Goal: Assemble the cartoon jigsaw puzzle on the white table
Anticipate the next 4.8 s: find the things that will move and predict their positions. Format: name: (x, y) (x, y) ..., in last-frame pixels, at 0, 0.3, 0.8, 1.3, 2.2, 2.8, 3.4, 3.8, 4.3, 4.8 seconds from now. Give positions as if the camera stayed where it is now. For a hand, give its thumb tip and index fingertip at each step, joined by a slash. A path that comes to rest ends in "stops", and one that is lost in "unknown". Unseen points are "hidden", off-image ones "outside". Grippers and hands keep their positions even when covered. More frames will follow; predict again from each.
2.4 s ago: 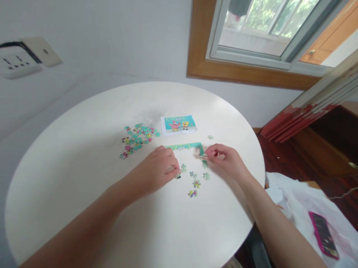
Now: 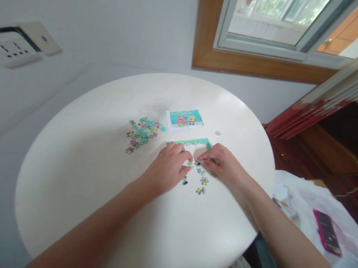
pale green puzzle piece with a black patch: (185, 181) (185, 181) (185, 181) (185, 181) (184, 181) (189, 185) (207, 161) (204, 162) stops
left hand: (188, 167)/(191, 163) (187, 167)/(191, 163) (187, 167)/(190, 163) (188, 168)/(190, 163) (183, 157)/(186, 154) (183, 157)/(187, 153) (192, 166)/(199, 164) stops
right hand: (204, 161)/(197, 162) (205, 160)/(198, 162) (206, 160)/(200, 161) (203, 166)/(199, 162) (185, 187)/(184, 175) (190, 186)/(194, 187) (208, 156)/(204, 159) (205, 157)/(201, 160) (210, 158)/(205, 157) (207, 165)/(203, 161)

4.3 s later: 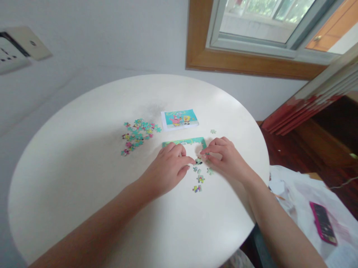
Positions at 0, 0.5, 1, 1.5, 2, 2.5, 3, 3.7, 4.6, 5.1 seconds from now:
pale green puzzle piece: (213, 132) (213, 132) (213, 132) (213, 132) (213, 132) (213, 132) (213, 132) (213, 132) (215, 132) (215, 142)
left hand: (187, 166)/(194, 165) (187, 165)/(194, 165) (186, 163)/(195, 162) (191, 164)/(199, 159) (191, 165)/(199, 160) (188, 163)/(193, 160) (186, 162)/(192, 159) (185, 161)/(191, 160) (186, 162)/(192, 160) (189, 165)/(198, 162)
right hand: (205, 156)/(201, 155) (203, 163)/(199, 159) (216, 148)/(212, 150) (214, 160)/(213, 162) (213, 160)/(213, 161) (215, 158)/(214, 161) (210, 174)/(203, 176) (209, 177)/(199, 179) (216, 133)/(217, 133) (216, 144)/(213, 142)

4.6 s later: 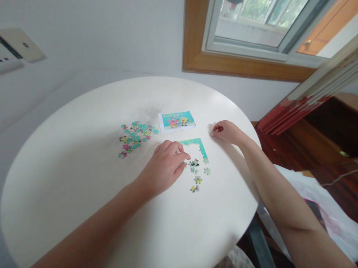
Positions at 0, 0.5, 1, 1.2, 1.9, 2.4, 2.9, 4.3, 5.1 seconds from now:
pale green puzzle piece: (211, 133) (211, 143) (203, 154) (201, 154) (199, 159) (201, 159) stops
left hand: (184, 163)/(190, 161) (186, 165)/(195, 163) (193, 166)/(195, 162) stops
right hand: (213, 134)/(214, 134) (213, 145)/(209, 143) (205, 154)/(207, 156) (204, 156)/(206, 158) (202, 159)/(204, 162) (208, 160)/(202, 157) (207, 162)/(203, 159) (208, 163)/(204, 161) (204, 165)/(200, 160)

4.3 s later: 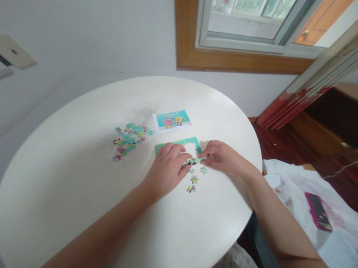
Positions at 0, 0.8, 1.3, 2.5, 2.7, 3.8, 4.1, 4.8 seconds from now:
left hand: (189, 165)/(191, 160) (189, 165)/(191, 160) (188, 165)/(190, 161) (180, 164)/(185, 161) (181, 165)/(185, 162) (178, 167)/(179, 163) (177, 166)/(178, 162) (179, 162)/(184, 158)
right hand: (204, 162)/(200, 160) (200, 164)/(196, 159) (201, 163)/(198, 160) (202, 163)/(197, 160) (202, 163)/(196, 160) (202, 163)/(196, 160) (201, 164)/(196, 160) (208, 154)/(202, 154)

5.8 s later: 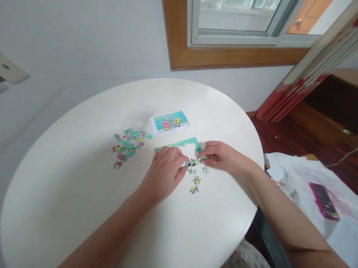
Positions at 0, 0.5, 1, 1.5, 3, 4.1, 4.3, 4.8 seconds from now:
left hand: (185, 167)/(188, 163) (159, 151)/(170, 146) (156, 172)/(170, 166) (169, 184)/(182, 175) (170, 186)/(180, 179) stops
right hand: (205, 162)/(198, 161) (211, 146)/(202, 146) (206, 155)/(199, 153) (201, 166)/(195, 159) (202, 164)/(196, 160) (200, 166)/(194, 161) (201, 164)/(195, 160) (202, 161)/(196, 159)

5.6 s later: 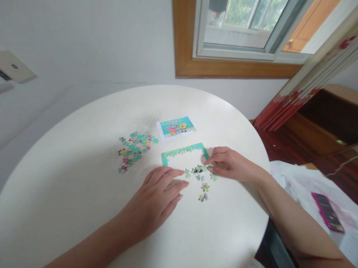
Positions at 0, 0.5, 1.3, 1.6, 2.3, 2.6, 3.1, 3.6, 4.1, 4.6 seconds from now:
left hand: (178, 193)/(188, 186) (178, 192)/(189, 187) (150, 175)/(161, 173) (151, 175)/(162, 174) (153, 177)/(165, 176) (154, 178)/(165, 176) stops
right hand: (211, 170)/(205, 167) (211, 169)/(204, 166) (219, 156)/(209, 155) (218, 156)/(208, 155) (219, 156)/(209, 155) (218, 156)/(209, 155) (219, 155)/(209, 154) (219, 154)/(209, 154) (219, 155)/(209, 154) (216, 159)/(207, 157)

